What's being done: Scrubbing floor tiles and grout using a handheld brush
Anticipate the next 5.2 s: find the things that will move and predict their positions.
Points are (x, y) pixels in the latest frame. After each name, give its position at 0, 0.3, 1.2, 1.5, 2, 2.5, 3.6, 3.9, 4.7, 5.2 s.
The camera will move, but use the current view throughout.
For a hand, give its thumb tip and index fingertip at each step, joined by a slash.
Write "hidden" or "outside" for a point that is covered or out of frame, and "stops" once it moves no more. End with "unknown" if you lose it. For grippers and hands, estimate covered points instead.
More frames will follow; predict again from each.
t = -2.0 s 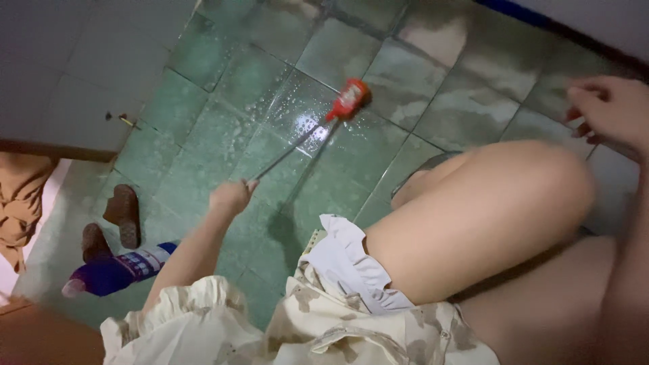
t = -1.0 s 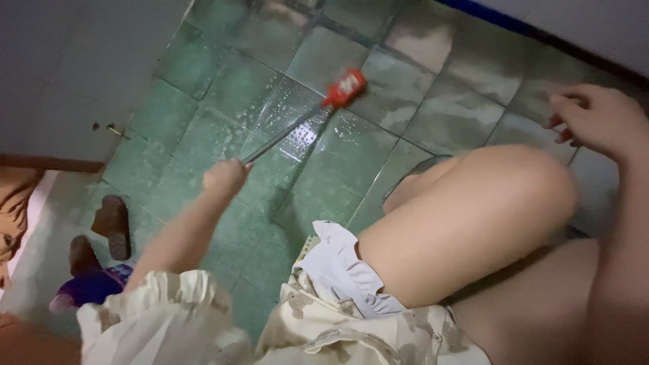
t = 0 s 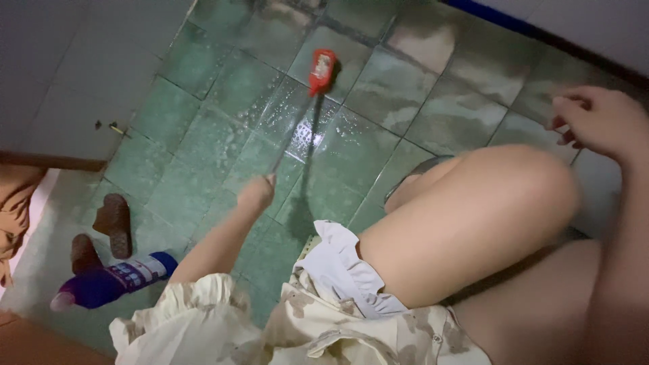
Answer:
red scrub brush with metal handle: (308, 100) (321, 112) (336, 131) (332, 129) (358, 140) (333, 124) (324, 112) (325, 120) (323, 116) (335, 118)
left hand: (272, 176)/(264, 192) (272, 184)/(261, 197) (283, 200)/(274, 211) (281, 201)/(272, 213) (299, 207)/(289, 217) (289, 198)/(280, 210) (301, 196)/(296, 206) (286, 196)/(277, 209) (283, 190)/(276, 207) (291, 190)/(281, 203)

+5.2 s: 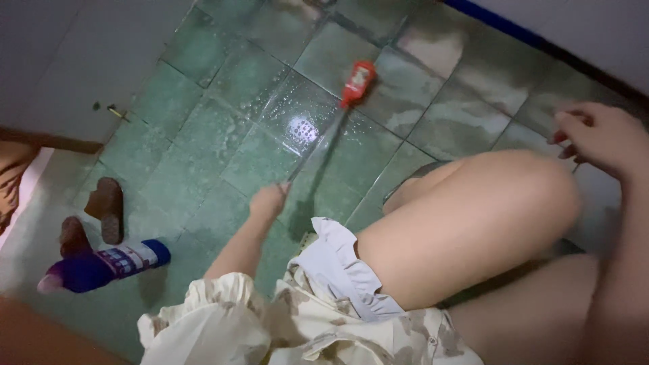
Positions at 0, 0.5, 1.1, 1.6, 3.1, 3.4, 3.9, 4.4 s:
red scrub brush with metal handle: (339, 114) (313, 108) (290, 107) (291, 116) (337, 154) (324, 128) (343, 148) (356, 94)
left hand: (290, 184)/(279, 196) (262, 179)/(251, 186) (277, 185)/(272, 203) (265, 194)/(259, 209) (268, 215)/(257, 223) (276, 200)/(268, 208) (281, 211)/(271, 219) (307, 165)/(304, 171)

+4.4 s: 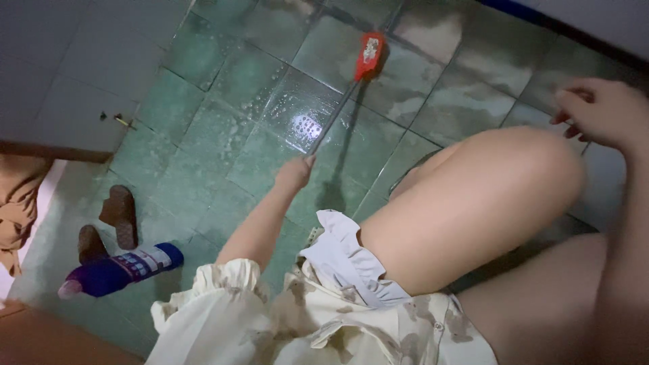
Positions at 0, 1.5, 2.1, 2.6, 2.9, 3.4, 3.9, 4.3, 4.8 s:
red scrub brush with metal handle: (354, 87) (316, 131) (350, 74) (256, 121) (331, 117) (283, 106) (351, 90) (261, 127) (281, 123)
left hand: (310, 161)/(307, 167) (276, 207)/(267, 222) (313, 149)/(309, 156) (265, 194)/(269, 208) (285, 190)/(278, 203) (297, 179)/(301, 193) (334, 179)/(331, 181) (261, 214)/(258, 209) (257, 206)/(252, 212)
right hand: (559, 94)/(553, 100) (536, 92)/(528, 100) (542, 92)/(533, 98) (535, 93)/(528, 105) (535, 93)/(531, 100) (536, 93)/(532, 103) (541, 94)/(532, 103) (542, 96)/(538, 101) (530, 90)/(530, 92)

